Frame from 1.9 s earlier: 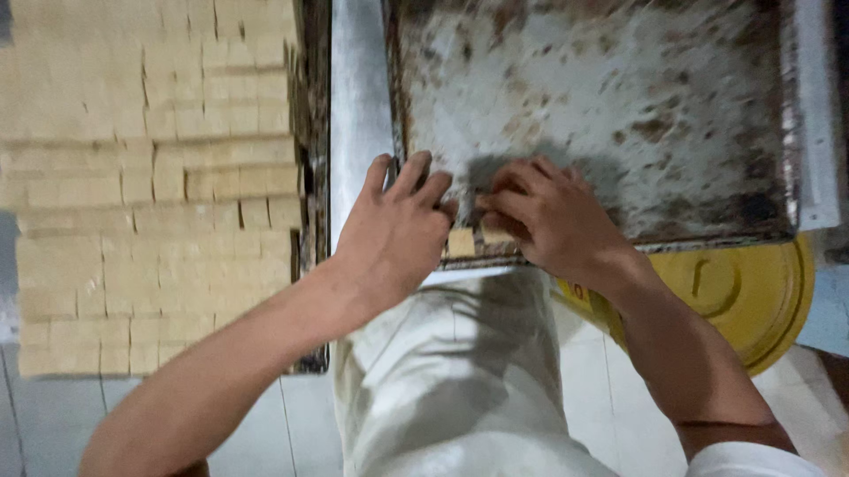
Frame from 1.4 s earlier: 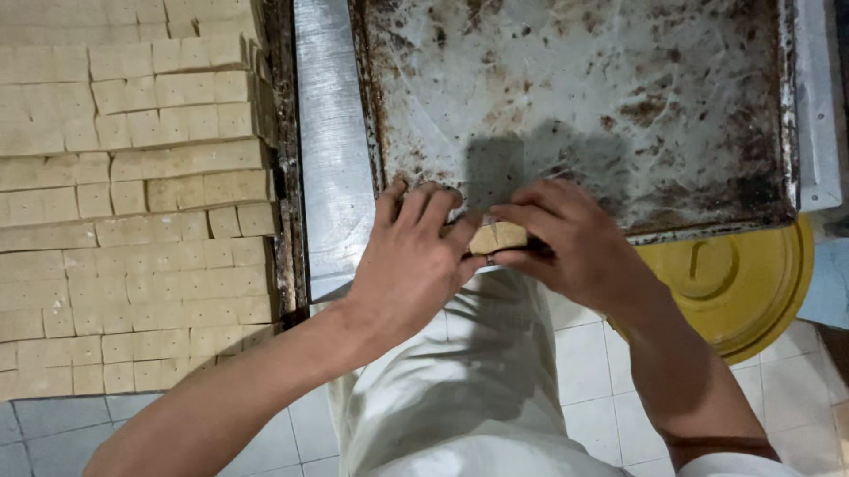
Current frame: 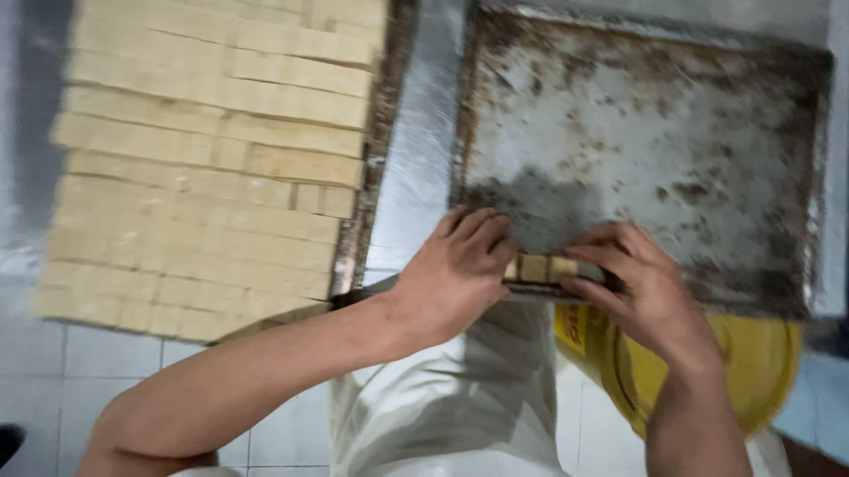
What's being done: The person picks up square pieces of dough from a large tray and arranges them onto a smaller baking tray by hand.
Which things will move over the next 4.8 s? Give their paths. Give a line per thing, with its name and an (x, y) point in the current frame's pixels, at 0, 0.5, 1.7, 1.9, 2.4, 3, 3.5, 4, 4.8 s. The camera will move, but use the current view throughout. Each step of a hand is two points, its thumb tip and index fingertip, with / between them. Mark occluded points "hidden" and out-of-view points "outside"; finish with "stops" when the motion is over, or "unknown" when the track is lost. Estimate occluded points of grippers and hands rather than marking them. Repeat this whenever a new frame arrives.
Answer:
square dough piece: (562, 269) (541, 268) stops
square dough piece: hidden hidden (260, 73) (356, 108) (493, 214) (496, 228) (487, 224) (478, 221) (478, 221)
square dough piece: hidden hidden (292, 92) (401, 102) (528, 197) (525, 216) (534, 225) (508, 229) (508, 229)
left hand: (498, 292)/(509, 247) (246, 123)/(234, 87) (239, 70)/(240, 61) (335, 108)/(333, 102) (484, 221)/(481, 199) (512, 211)/(512, 195) (529, 228)/(528, 217) (290, 97)/(290, 72) (236, 94)/(237, 86)
right hand: (572, 287)/(572, 251) (429, 191)/(432, 154) (291, 103)/(301, 102) (407, 107)/(414, 116) (519, 220)/(521, 192) (554, 222)/(551, 193) (564, 235)/(564, 212) (443, 182)/(449, 152) (278, 110)/(281, 98)

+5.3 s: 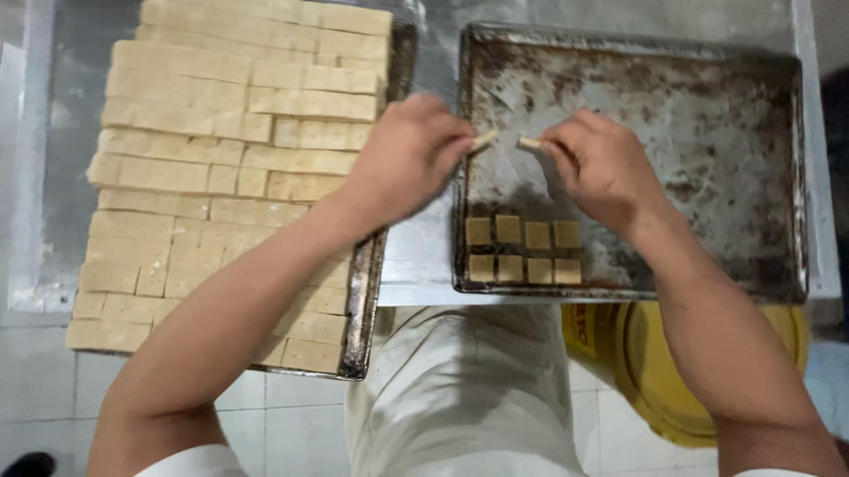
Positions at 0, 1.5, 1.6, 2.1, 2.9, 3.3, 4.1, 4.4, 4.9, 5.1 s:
square dough piece: (484, 139) hidden hidden (506, 196) stops
square dough piece: (529, 142) (542, 186) hidden hidden hidden (535, 201) stops
square dough piece: hidden hidden hidden hidden (302, 86) (454, 136) (511, 164) stops
square dough piece: hidden hidden hidden hidden (337, 100) (516, 136) (531, 154) (536, 167) stops
left hand: (471, 149)/(463, 147) (545, 200)/(538, 182) (547, 190)/(538, 171) (295, 121)/(289, 90) (282, 74)/(286, 72) (447, 127)/(447, 121) (490, 156)/(482, 147) (511, 149)/(507, 138) (542, 153)/(537, 143) (524, 146)/(523, 120)
right hand: (543, 147)/(544, 142) (582, 205)/(575, 177) (572, 204)/(569, 164) (429, 152)/(432, 138) (337, 104)/(343, 110) (533, 130)/(527, 125) (520, 167)/(520, 147) (560, 158)/(558, 140) (567, 169)/(563, 142) (556, 162)/(556, 134)

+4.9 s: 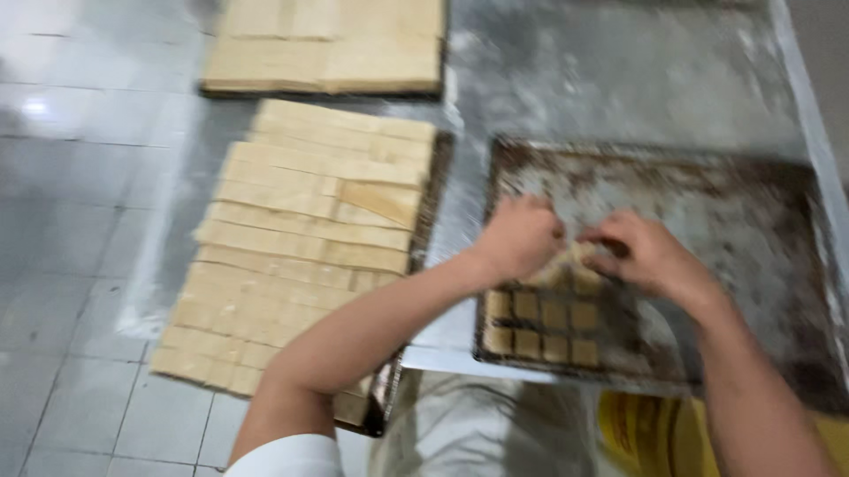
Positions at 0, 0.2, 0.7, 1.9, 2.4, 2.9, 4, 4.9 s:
square dough piece: hidden hidden hidden (365, 195) (461, 197) (542, 231) hidden hidden
square dough piece: hidden hidden hidden (384, 203) (556, 187) (572, 239) (566, 234) hidden
left hand: (561, 244)/(557, 236) (543, 237)/(542, 217) (349, 162)/(347, 147) (363, 200)/(365, 189) (453, 193)/(450, 187) (542, 229)/(532, 220) (561, 231)/(562, 221) (366, 184)/(368, 167)
right hand: (585, 260)/(582, 237) (574, 252)/(575, 230) (472, 220)/(475, 206) (380, 206)/(384, 200) (566, 187)/(570, 178) (580, 237)/(579, 233) (585, 238)/(587, 223) (431, 191)/(433, 175)

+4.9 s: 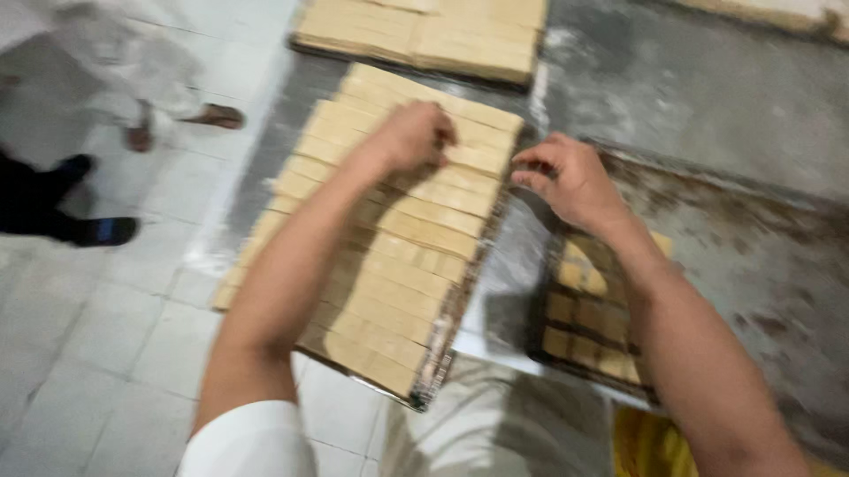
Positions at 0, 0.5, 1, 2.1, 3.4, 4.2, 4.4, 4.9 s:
square dough piece: hidden hidden hidden (595, 192) hidden hidden (579, 183) (579, 183)
square dough piece: hidden (459, 151) (460, 126) (617, 195) hidden hidden (605, 190) (605, 190)
square dough piece: hidden (476, 160) (483, 132) hidden (632, 201) stops
square dough piece: hidden hidden hidden hidden (666, 218) (651, 203) stops
left hand: (446, 162)/(451, 145) (448, 153)/(454, 151) (461, 113)/(460, 112) (592, 189)/(591, 180) (623, 202)/(622, 197) (448, 135)/(454, 130) (446, 142)/(450, 136) (448, 128)/(451, 125)
right hand: (517, 179)/(521, 163) (475, 172)/(484, 155) (501, 140)/(496, 129) (619, 197)/(625, 182) (656, 222)/(661, 202) (514, 168)/(516, 163) (475, 170)/(482, 163) (480, 160)/(482, 168)

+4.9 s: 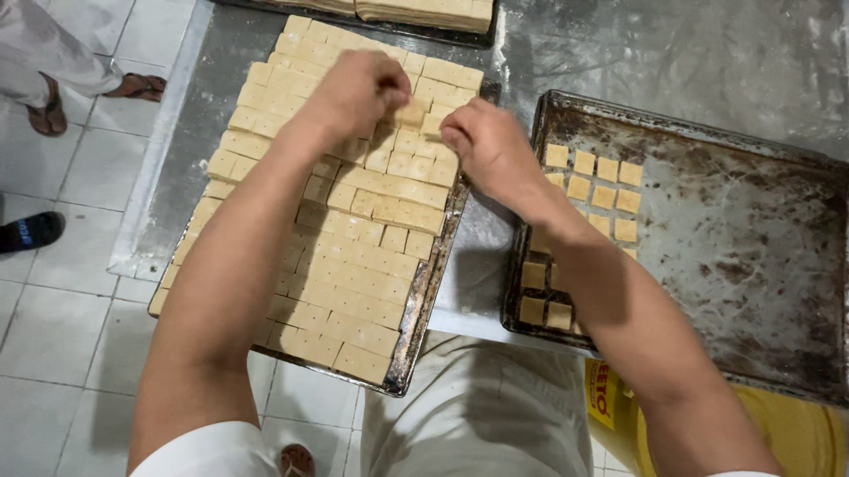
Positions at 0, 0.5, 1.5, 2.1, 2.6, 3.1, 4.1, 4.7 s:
square dough piece: (410, 113) (408, 93) (388, 108) (352, 109) (391, 107) (412, 91) (463, 128) (588, 130)
square dough piece: hidden hidden hidden hidden hidden hidden (543, 109) (601, 139)
left hand: (402, 95)/(405, 91) (394, 82)/(395, 81) (392, 84)/(391, 82) (361, 79)/(360, 78) (400, 81)/(397, 79) (410, 80)/(408, 83) (447, 121)/(444, 119) (565, 123)/(578, 111)
right hand: (443, 132)/(445, 140) (441, 129)/(444, 121) (418, 92)/(418, 83) (435, 114)/(437, 111) (433, 121)/(437, 120) (433, 121)/(444, 121) (562, 106)/(562, 109) (619, 149)/(620, 133)

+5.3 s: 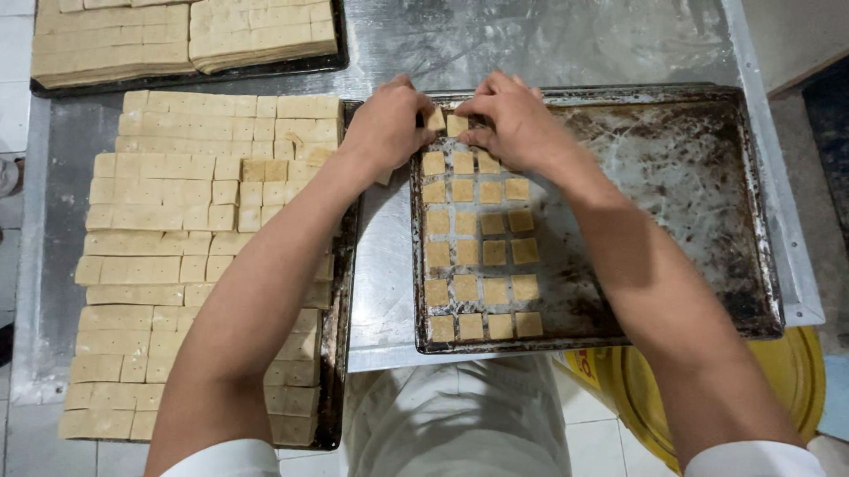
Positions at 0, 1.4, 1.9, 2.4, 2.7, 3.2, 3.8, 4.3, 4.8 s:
square dough piece: (435, 121) hidden hidden hidden hidden (473, 118) stops
square dough piece: (456, 125) hidden hidden hidden hidden (504, 113) stops
square dough piece: (383, 176) (383, 176) (358, 139) (319, 146) (430, 214) (674, 291) hidden hidden hidden
square dough piece: hidden hidden (266, 154) (270, 156) (363, 194) (647, 317) (614, 301) hidden hidden
left hand: (434, 136)/(428, 114) (282, 132)/(286, 114) (248, 154)/(257, 146) (259, 156)/(257, 147) (342, 192)/(344, 186) (639, 308)/(637, 303) (611, 317)/(613, 286) (672, 303)/(663, 278) (649, 312)/(639, 282)
right hand: (460, 142)/(458, 111) (395, 144)/(396, 132) (367, 125)/(371, 137) (314, 153)/(329, 157) (446, 209)/(448, 203) (704, 316)/(695, 296) (641, 319)/(640, 284) (703, 309)/(705, 265) (695, 300)/(699, 268)

